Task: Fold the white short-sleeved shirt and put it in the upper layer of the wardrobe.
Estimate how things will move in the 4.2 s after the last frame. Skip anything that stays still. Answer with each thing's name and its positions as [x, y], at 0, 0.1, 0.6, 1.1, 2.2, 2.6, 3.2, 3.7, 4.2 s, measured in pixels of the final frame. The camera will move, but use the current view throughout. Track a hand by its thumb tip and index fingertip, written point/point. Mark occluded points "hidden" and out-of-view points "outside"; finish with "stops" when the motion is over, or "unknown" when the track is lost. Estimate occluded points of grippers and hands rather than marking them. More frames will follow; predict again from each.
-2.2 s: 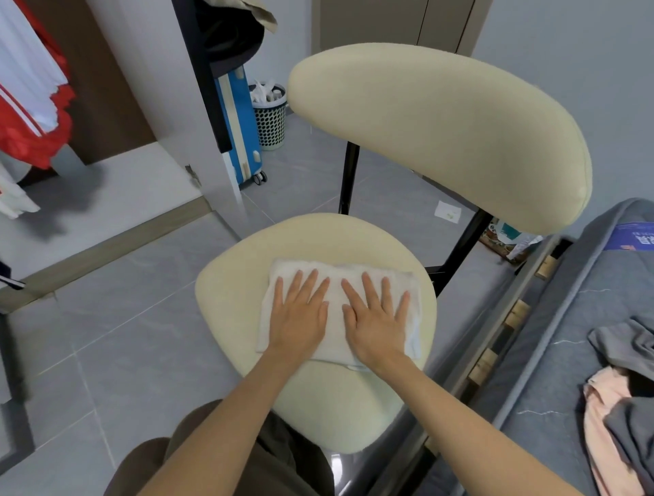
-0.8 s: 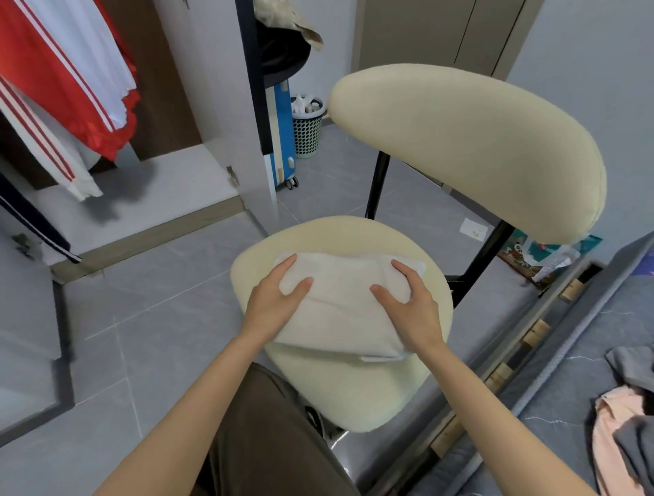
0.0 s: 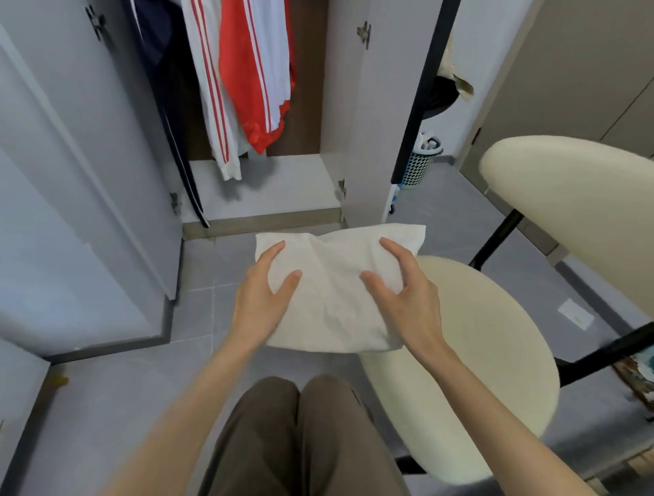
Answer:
white short-sleeved shirt: [334, 289] [316, 269] [261, 78] outside outside outside outside outside outside
left hand: [296, 268]/[281, 240] [283, 253]/[269, 229] [222, 67]/[216, 56] outside outside outside outside outside outside
right hand: [367, 272]/[384, 241] [346, 252]/[361, 223] [296, 56]/[312, 38] outside outside outside outside outside outside

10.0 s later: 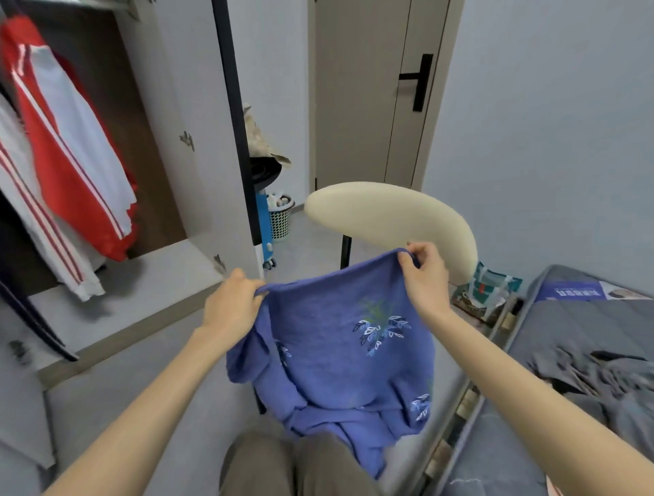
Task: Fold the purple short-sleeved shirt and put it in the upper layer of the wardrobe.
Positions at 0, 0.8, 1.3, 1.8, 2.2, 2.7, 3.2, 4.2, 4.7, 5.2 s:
purple short-sleeved shirt: [342, 358] [340, 349] [335, 359] [330, 359] [329, 356] [327, 354] [327, 359] [329, 377] [328, 370] [335, 363]
left hand: [263, 284]/[269, 289] [313, 356]/[327, 345] [279, 397]/[292, 370] [281, 395]/[285, 386] [272, 384]/[277, 364] [302, 393]/[287, 357] [307, 377]/[314, 369] [261, 411]/[274, 413] [258, 426]/[263, 433] [316, 404]/[299, 390]
right hand: [403, 253]/[404, 252] [361, 348]/[354, 344] [361, 414]/[351, 390] [312, 412]/[315, 397] [323, 384]/[324, 385] [331, 368]/[333, 372] [338, 423]/[329, 411] [391, 414]/[391, 423] [369, 369]/[347, 365] [376, 412]/[377, 383]

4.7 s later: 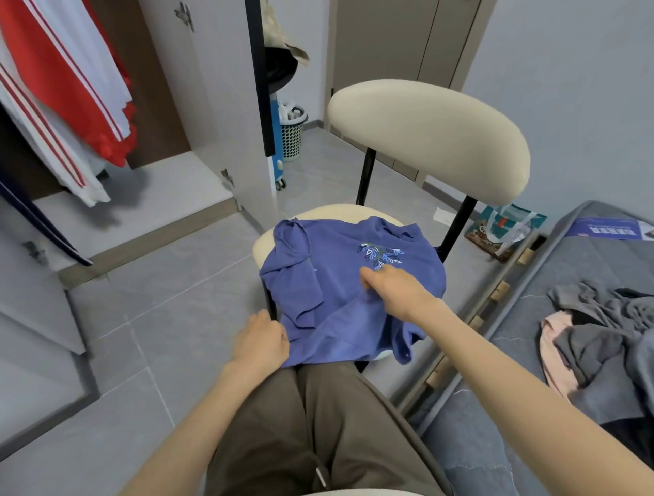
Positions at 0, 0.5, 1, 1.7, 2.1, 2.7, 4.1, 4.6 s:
left hand: [277, 332]/[281, 339] [334, 318]/[316, 304] [313, 333]/[313, 325] [294, 297]/[271, 294] [260, 274]/[256, 264] [259, 265]/[265, 253] [293, 277]/[293, 262] [288, 278]/[291, 276]
right hand: [393, 288]/[371, 282] [392, 329]/[394, 303] [418, 302]/[417, 303] [326, 268]/[320, 266] [292, 245]/[298, 232] [328, 268]/[326, 274] [352, 259]/[338, 248] [348, 251]/[344, 252]

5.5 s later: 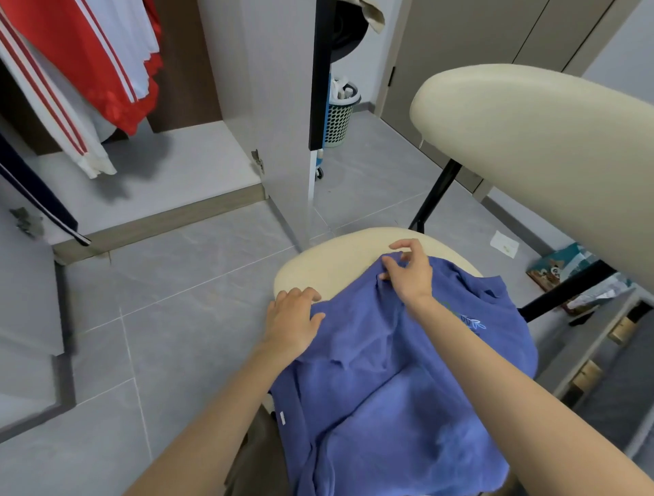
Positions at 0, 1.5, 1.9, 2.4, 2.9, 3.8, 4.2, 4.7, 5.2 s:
purple short-sleeved shirt: [404, 373] [402, 373] [404, 360] [403, 371] [424, 368] [415, 352] [412, 314] [413, 253] [418, 357]
left hand: [321, 304]/[317, 288] [288, 322]/[283, 318] [262, 302]/[260, 300] [254, 271]/[259, 271] [429, 291]/[427, 278] [369, 305]/[364, 284] [346, 287]/[335, 276] [333, 234]/[346, 200] [370, 408]/[361, 410]
right hand: [388, 260]/[391, 251] outside [346, 448]/[350, 453] [370, 393]/[372, 393] [508, 450]/[521, 463] [371, 438]/[389, 402] [482, 364]/[460, 344] [574, 229]/[572, 215] [557, 491]/[543, 435]

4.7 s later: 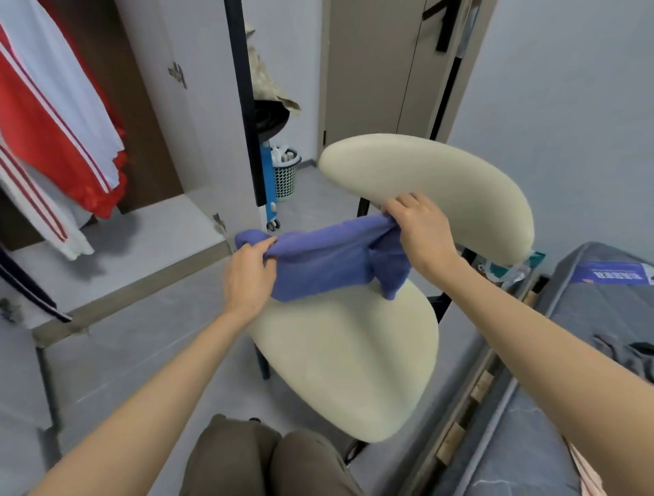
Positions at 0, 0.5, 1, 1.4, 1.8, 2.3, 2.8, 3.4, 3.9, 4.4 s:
purple short-sleeved shirt: [329, 261] [354, 338] [355, 328] [350, 321] [340, 321] [337, 319] [334, 326] [336, 331] stops
left hand: [267, 254]/[273, 233] [315, 370]/[308, 372] [296, 301]/[296, 310] [325, 299]/[320, 275] [351, 342]/[367, 318] [338, 340]/[362, 311] [375, 335]/[369, 307] [356, 318]/[351, 295] [308, 321]/[297, 299] [305, 354]/[292, 308]
right hand: [397, 225]/[393, 217] [448, 398]/[435, 364] [439, 300]/[419, 286] [402, 295]/[401, 276] [438, 336]/[439, 339] [421, 311]/[423, 320] [423, 317]/[428, 314] [433, 297]/[428, 297] [382, 325]/[386, 307] [325, 303]/[324, 284]

